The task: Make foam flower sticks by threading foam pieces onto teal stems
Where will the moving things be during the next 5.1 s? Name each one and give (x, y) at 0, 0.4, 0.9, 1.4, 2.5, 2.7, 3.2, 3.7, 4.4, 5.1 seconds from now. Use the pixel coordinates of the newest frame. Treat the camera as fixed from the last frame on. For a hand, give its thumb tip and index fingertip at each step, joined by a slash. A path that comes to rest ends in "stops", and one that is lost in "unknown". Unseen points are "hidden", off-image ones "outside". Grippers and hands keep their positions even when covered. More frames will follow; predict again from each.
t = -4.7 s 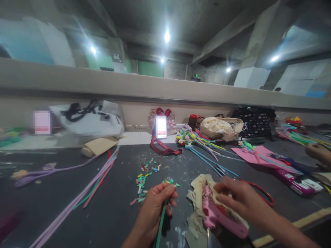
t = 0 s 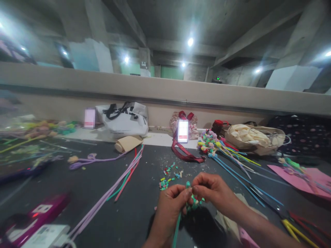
teal stem: (179, 217) (178, 228) (180, 231) (178, 242) (178, 243) (179, 241) (181, 236) (183, 232) (177, 231) (176, 219)
left hand: (192, 189)/(191, 198) (195, 196)/(193, 204) (197, 199)/(195, 205) (195, 201)/(195, 209) (194, 199)/(196, 210) (194, 200)/(196, 212) (195, 199)/(195, 212) (198, 207)/(197, 204) (193, 194)/(192, 203) (191, 201)/(190, 206)
right hand: (194, 189)/(195, 193) (201, 192)/(202, 194) (201, 194)/(201, 197) (199, 195)/(198, 199) (196, 197)/(193, 197) (197, 197)/(195, 198) (197, 196)/(196, 197) (199, 194)/(198, 196) (199, 184)/(196, 189) (199, 203)/(191, 200)

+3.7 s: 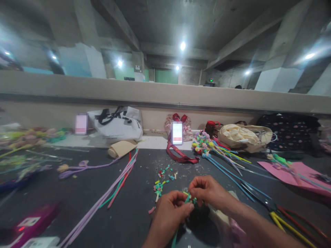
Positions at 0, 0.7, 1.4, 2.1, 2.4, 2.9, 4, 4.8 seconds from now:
teal stem: (176, 233) (169, 232) (169, 219) (170, 221) (171, 221) (186, 198) hidden (179, 208)
left hand: (191, 206)/(190, 204) (185, 194)/(184, 203) (184, 201)/(183, 206) (185, 194)/(184, 204) (185, 194)/(185, 210) (190, 196)/(191, 204) (181, 196)/(183, 207) (180, 192)/(175, 179)
right hand: (192, 194)/(191, 195) (190, 184)/(188, 189) (190, 203)/(183, 199) (189, 193)/(188, 198) (190, 197)/(188, 200) (191, 196)/(190, 199) (186, 194)/(185, 199) (184, 201)/(183, 199)

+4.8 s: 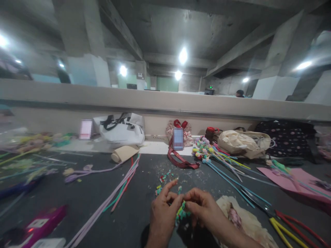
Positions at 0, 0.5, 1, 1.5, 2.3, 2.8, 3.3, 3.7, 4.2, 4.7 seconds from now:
teal stem: (180, 212) (175, 218) (169, 225) (146, 225) (144, 229) (148, 230) (150, 232) (150, 234) (152, 232) (155, 227)
left hand: (182, 196)/(177, 184) (179, 191)/(170, 178) (176, 191)/(175, 193) (159, 183)/(159, 184) (159, 183)/(159, 192) (164, 187)/(164, 196) (166, 187)/(165, 196) (167, 189)/(166, 197) (168, 190)/(167, 198) (169, 190)/(169, 201)
right hand: (185, 205)/(184, 204) (166, 215)/(162, 220) (174, 209)/(173, 220) (199, 202)/(208, 214) (176, 203)/(174, 208) (173, 209)/(171, 212) (190, 204)/(180, 205) (188, 210)/(187, 215) (182, 212)/(180, 215) (185, 211)/(184, 213)

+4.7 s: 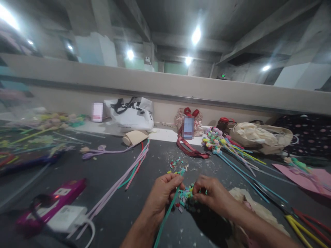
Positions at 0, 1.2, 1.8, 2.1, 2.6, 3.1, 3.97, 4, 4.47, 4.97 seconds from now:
teal stem: (169, 209) (185, 207) (182, 209) (184, 210) (179, 206) (177, 210) (183, 217) (188, 219) (226, 236) (226, 232)
pink hot glue gun: (248, 208) (248, 208) hidden hidden hidden hidden (261, 237) (259, 237) (256, 232) (317, 217)
small pale foam piece: hidden (186, 181) (189, 185) (192, 189) (187, 181) (190, 187) hidden hidden hidden hidden
left hand: (183, 176)/(182, 186) (186, 179)/(185, 189) (190, 184)/(186, 195) (193, 188)/(190, 197) (188, 180)/(185, 193) (189, 185)/(185, 197) (193, 187)/(189, 198) (197, 189)/(194, 200) (236, 203)/(236, 206) (238, 202)/(232, 207)
right hand: (197, 197)/(196, 199) (186, 179)/(190, 187) (191, 184)/(191, 192) (193, 187)/(195, 196) (191, 179)/(191, 186) (192, 188)/(194, 191) (271, 232)/(279, 240) (273, 240)/(279, 243) outside/(263, 236) (323, 226)/(307, 215)

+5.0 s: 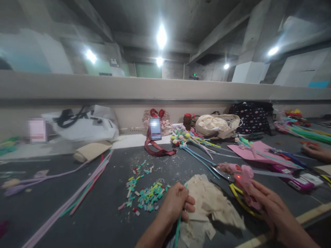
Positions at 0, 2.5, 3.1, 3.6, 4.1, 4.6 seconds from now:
teal stem: (179, 220) (166, 206) (167, 206) (163, 205) (167, 206) (163, 206)
pink hot glue gun: (244, 180) hidden hidden hidden (192, 215) (192, 215)
left hand: (191, 189)/(188, 195) (171, 188)/(171, 202) (171, 188)/(171, 202) (168, 183)/(169, 199) (170, 186)/(172, 201) (167, 183)/(168, 198)

